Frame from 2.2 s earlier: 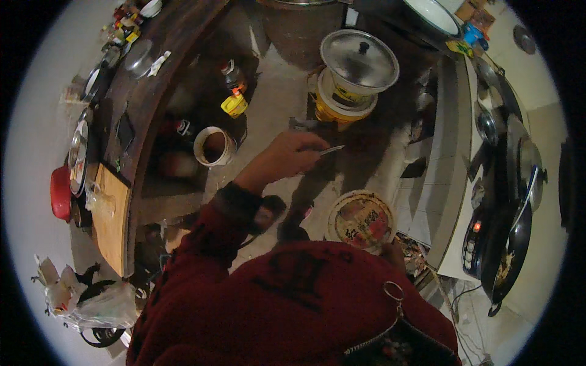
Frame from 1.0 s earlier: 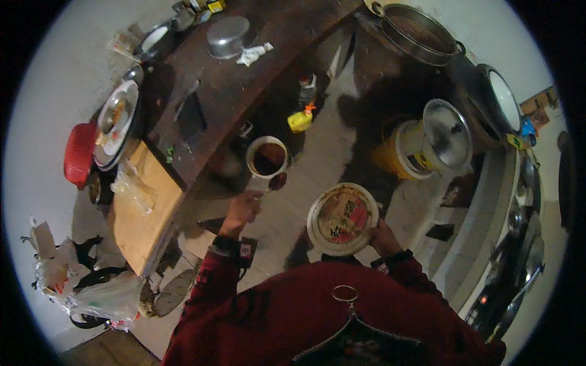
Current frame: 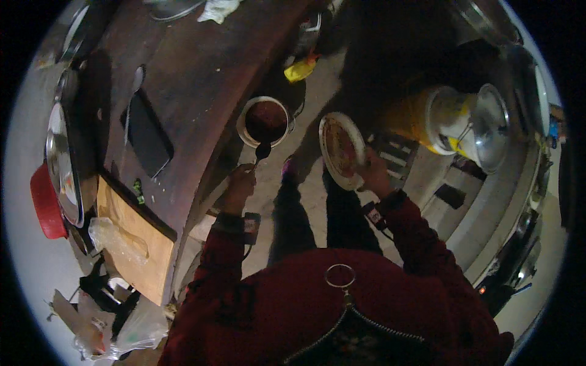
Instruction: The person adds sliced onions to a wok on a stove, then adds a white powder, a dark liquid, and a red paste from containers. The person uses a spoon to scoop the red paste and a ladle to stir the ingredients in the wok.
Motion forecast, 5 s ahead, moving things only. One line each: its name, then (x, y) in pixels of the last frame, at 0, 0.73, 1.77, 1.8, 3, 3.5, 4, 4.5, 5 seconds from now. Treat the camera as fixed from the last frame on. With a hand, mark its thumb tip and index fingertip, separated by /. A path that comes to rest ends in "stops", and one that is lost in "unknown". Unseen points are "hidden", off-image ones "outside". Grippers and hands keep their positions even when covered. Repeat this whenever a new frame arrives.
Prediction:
metal spoon: (261, 154) (266, 124) hidden hidden hidden hidden hidden hidden hidden
round bucket lid with red label: (342, 151) (311, 148) (262, 136) (262, 137) (273, 128) stops
clear plastic jug with handle: (306, 37) (306, 37) (306, 37) (306, 37) (306, 37) (306, 37) (320, 33) (337, 30) (357, 27)
red jug cap: (310, 23) (310, 23) (310, 23) (310, 23) (310, 23) hidden hidden hidden (360, 7)
left hand: (253, 173)/(255, 165) (270, 152)/(266, 149) (237, 152)/(236, 151) (237, 153)/(236, 152) (300, 165)/(301, 157) (206, 140)/(209, 154) (197, 147)/(195, 177) (191, 146)/(197, 180) (198, 142)/(202, 163)
right hand: (352, 167)/(355, 150) (331, 165)/(331, 156) (307, 174)/(304, 170) (306, 174)/(304, 170) (343, 125)/(336, 117) (348, 64)/(342, 57) (328, 44)/(329, 42) (319, 28)/(318, 28) (368, 21)/(363, 18)

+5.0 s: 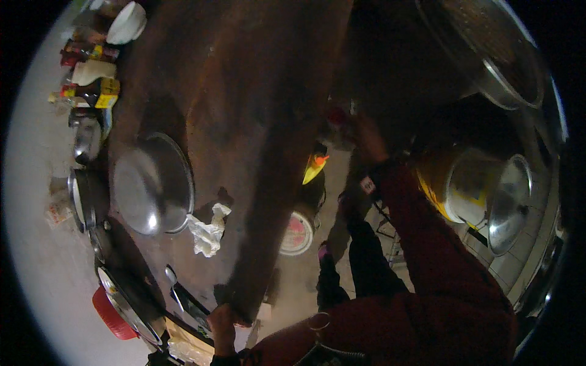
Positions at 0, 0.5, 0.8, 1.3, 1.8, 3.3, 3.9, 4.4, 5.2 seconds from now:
clear plastic jug with handle: (342, 130) (409, 192) (418, 330) outside outside outside outside outside outside
red jug cap: (336, 116) (441, 199) (449, 359) outside outside outside (506, 307) (511, 294) (507, 342)
left hand: (227, 305)/(234, 315) (239, 291)/(241, 292) (284, 335)/(289, 324) outside outside outside (502, 309)/(508, 306) (509, 298)/(514, 293) outside
right hand: (352, 121)/(346, 112) (454, 200)/(443, 182) (461, 349)/(464, 328) outside outside outside outside outside outside

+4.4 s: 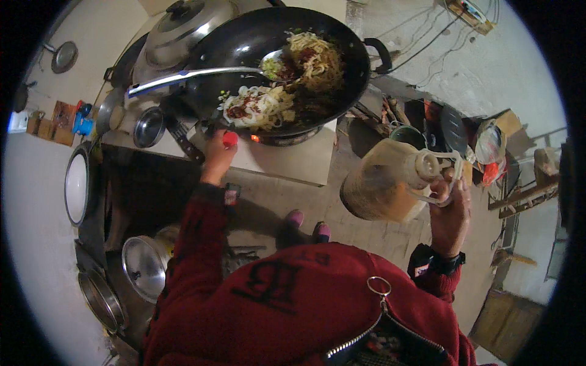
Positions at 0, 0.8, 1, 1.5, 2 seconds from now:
clear plastic jug with handle: (389, 181) (394, 211) (382, 215) (383, 215) (425, 199)
red jug cap: (230, 139) (243, 145) stops
left hand: (234, 142)/(226, 130) (435, 183)/(443, 161) (430, 186)/(438, 164) (422, 187)/(429, 177) (449, 172)/(457, 164)
right hand: (461, 183)/(449, 171) (431, 194)/(420, 179) (419, 199)/(410, 187) (410, 211)/(401, 196) (411, 206)/(404, 199)

